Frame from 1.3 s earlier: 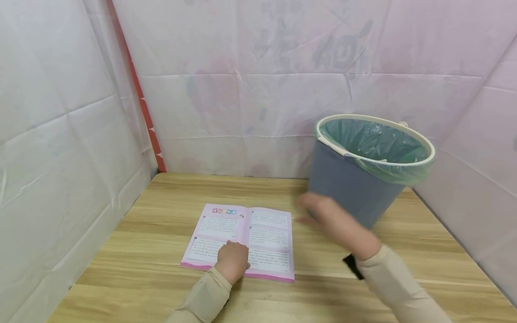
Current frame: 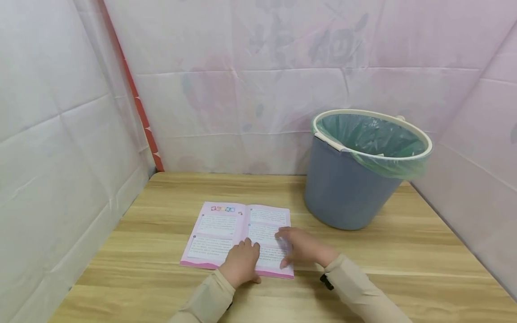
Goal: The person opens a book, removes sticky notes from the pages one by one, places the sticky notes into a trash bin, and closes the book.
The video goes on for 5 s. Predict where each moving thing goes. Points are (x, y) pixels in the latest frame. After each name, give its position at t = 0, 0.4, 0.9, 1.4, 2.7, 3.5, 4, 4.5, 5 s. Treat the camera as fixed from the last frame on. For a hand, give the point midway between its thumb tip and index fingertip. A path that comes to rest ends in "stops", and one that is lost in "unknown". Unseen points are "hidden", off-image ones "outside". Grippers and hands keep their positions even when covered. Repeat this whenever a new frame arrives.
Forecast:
pale green sticky note: hidden hidden hidden hidden (268, 238) (260, 237) (262, 233) (271, 226) (275, 221)
left hand: (264, 273) (265, 267) (262, 261) (268, 258) (242, 251) (248, 258) stops
right hand: (288, 253) (303, 250) (305, 252) (295, 247) (295, 275) (275, 253) (282, 242) (291, 233) (297, 226)

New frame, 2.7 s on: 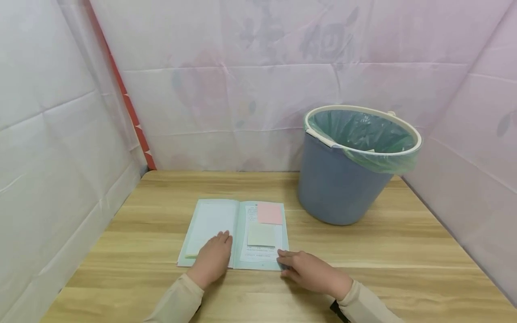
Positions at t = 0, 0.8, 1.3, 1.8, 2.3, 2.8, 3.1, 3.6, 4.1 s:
pale green sticky note: (262, 235) (253, 235) (255, 230) (264, 223) (268, 218) (279, 208) (284, 184) (356, 113) (377, 114)
right hand: (288, 271) (268, 250) (275, 238) (284, 230) (289, 223) (300, 212) (312, 193) (395, 128) (406, 112)

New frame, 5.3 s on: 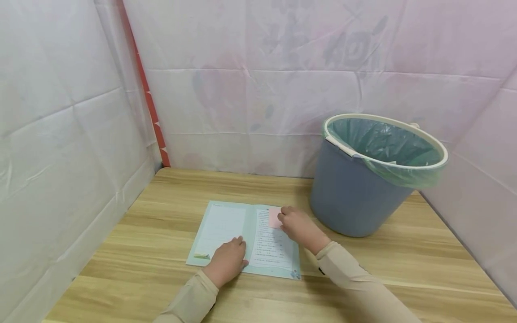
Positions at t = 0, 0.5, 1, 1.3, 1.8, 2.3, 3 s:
pink sticky note: (275, 218) (276, 217) (274, 213) (276, 211) (284, 207) (291, 203) (297, 189)
right hand: (290, 227) (290, 226) (292, 222) (296, 219) (305, 213) (313, 209) (319, 193)

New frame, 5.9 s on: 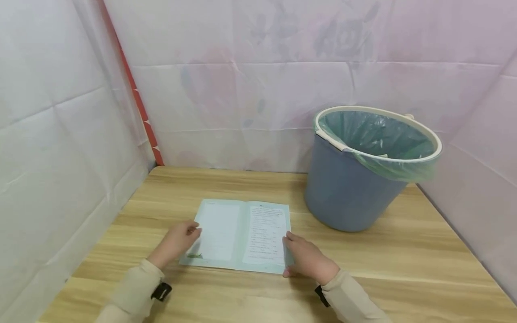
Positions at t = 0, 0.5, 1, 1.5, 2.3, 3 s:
workbook with yellow cover: (241, 235) (241, 235) (241, 235) (240, 234) (263, 233) (265, 237)
left hand: (206, 232) (194, 230) (193, 230) (198, 226) (283, 226) (301, 253)

